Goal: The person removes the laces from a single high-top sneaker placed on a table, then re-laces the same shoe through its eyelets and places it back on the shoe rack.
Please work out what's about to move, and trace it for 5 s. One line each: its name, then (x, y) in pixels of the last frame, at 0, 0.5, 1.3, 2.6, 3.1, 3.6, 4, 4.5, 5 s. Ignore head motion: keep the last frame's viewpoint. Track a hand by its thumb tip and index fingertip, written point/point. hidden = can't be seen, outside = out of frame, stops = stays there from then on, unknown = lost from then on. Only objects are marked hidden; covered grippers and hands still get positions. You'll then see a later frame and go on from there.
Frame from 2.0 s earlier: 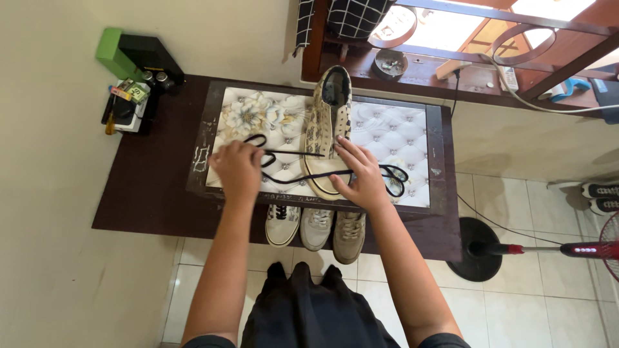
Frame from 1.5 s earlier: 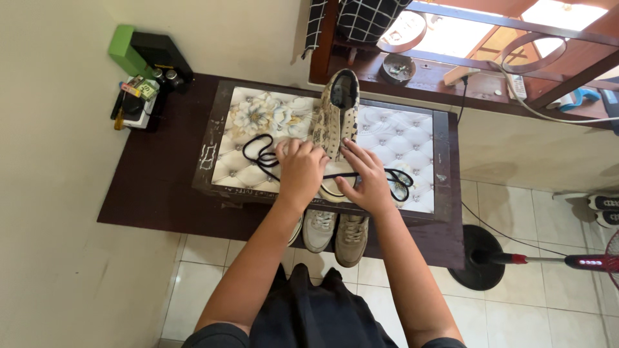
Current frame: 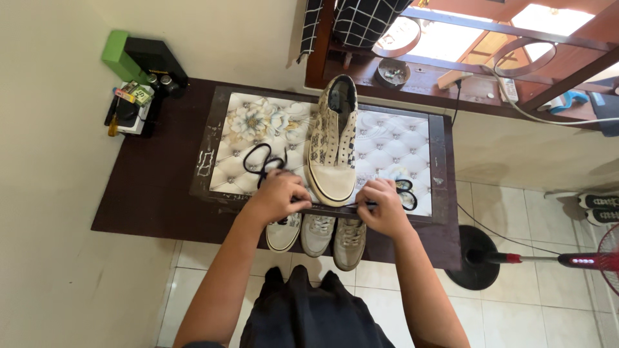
black shoelace: (331, 211) (331, 210) (331, 209) (320, 212) (335, 220) (332, 219) (364, 211) (360, 242) (377, 204)
left hand: (309, 207)/(307, 201) (306, 199)/(304, 190) (278, 151)/(277, 150) (343, 212)/(342, 213) (343, 213)/(343, 214) (339, 214)/(339, 220) (311, 211)/(303, 227) (332, 216)/(327, 225) (309, 206)/(305, 221)
right hand: (363, 206)/(362, 203) (354, 212)/(357, 202) (374, 190)/(378, 187) (350, 215)/(356, 214) (353, 215)/(355, 211) (345, 217)/(339, 210) (460, 187)/(453, 186) (387, 228)/(384, 231) (413, 196)/(407, 201)

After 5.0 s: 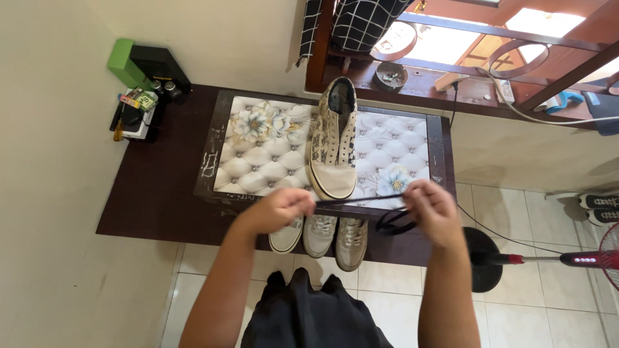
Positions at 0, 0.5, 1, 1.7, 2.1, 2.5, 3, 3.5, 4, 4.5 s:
black shoelace: (377, 199) (349, 195) (340, 221) (348, 211) (350, 203) (346, 209) (315, 209) (341, 220) (344, 211) (330, 189)
left hand: (311, 202)/(307, 217) (249, 160)/(255, 165) (299, 176)/(313, 177) (344, 196)/(351, 201) (349, 200)/(352, 211) (344, 201)/(351, 211) (247, 157)/(260, 171) (346, 196)/(350, 203) (343, 198)/(344, 211) (337, 195)/(333, 201)
right hand: (412, 191)/(406, 195) (402, 200)/(397, 204) (377, 216)/(373, 217) (353, 206)/(350, 197) (353, 210)/(360, 207) (358, 205)/(348, 195) (364, 219)/(360, 229) (344, 231)/(342, 218) (349, 214)/(349, 203) (346, 190)/(344, 179)

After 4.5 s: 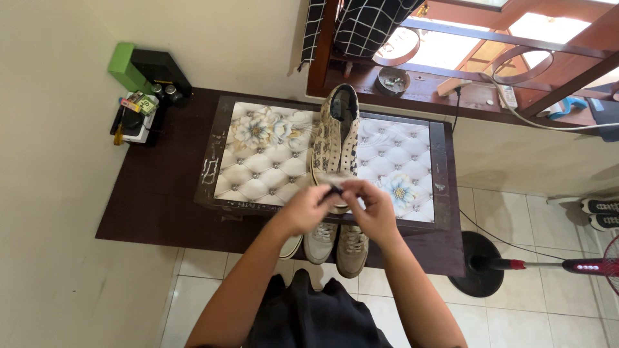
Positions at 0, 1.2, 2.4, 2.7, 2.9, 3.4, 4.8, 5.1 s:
black shoelace: (332, 194) (177, 279) (158, 247) (163, 246) (168, 243) (176, 241) (171, 251) (188, 248)
cream checkered sneaker without laces: (337, 145) (265, 229) (208, 241) (205, 247) (204, 243) (211, 234) (201, 231) (201, 231)
left hand: (338, 200)/(334, 205) (264, 235)/(250, 232) (221, 240)/(213, 232) (224, 240)/(219, 234) (228, 238)/(222, 234) (234, 240)/(226, 238) (233, 226)/(244, 228) (237, 221)/(235, 219)
right hand: (348, 195)/(346, 184) (304, 264)/(301, 217) (235, 250)/(245, 226) (235, 250)/(243, 228) (221, 264)/(234, 234) (241, 265)/(240, 232) (237, 255)/(245, 236) (250, 248)/(251, 239)

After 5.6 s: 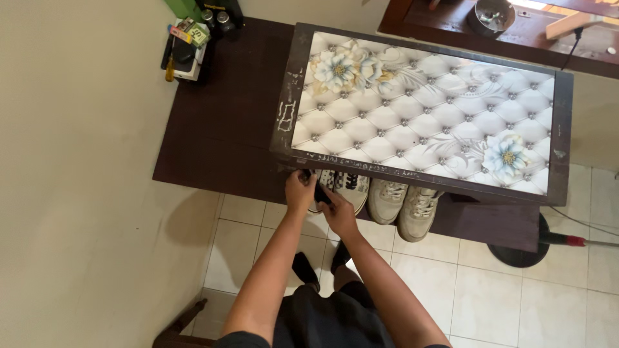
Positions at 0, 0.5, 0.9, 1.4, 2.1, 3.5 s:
black shoelace: (318, 190) (330, 179) stops
cream checkered sneaker with black laces: (354, 190) (354, 190) (354, 190) (354, 190) (368, 179) (444, 242)
grey sneaker with light laces: (387, 201) (387, 201) (368, 196) (379, 194) (445, 191) (445, 191)
grey sneaker with light laces: (417, 213) (427, 195) (404, 193) (402, 195) (448, 195) (458, 209)
left hand: (315, 174)/(305, 172) (369, 209)/(367, 196) (366, 186)/(352, 171) (369, 191)/(359, 178) (356, 182)/(347, 169) (394, 246)/(397, 234)
right hand: (321, 203)/(324, 187) (393, 206)/(409, 192) (375, 207)/(407, 187) (376, 200)/(406, 183) (401, 210)/(416, 194) (407, 256)/(405, 227)

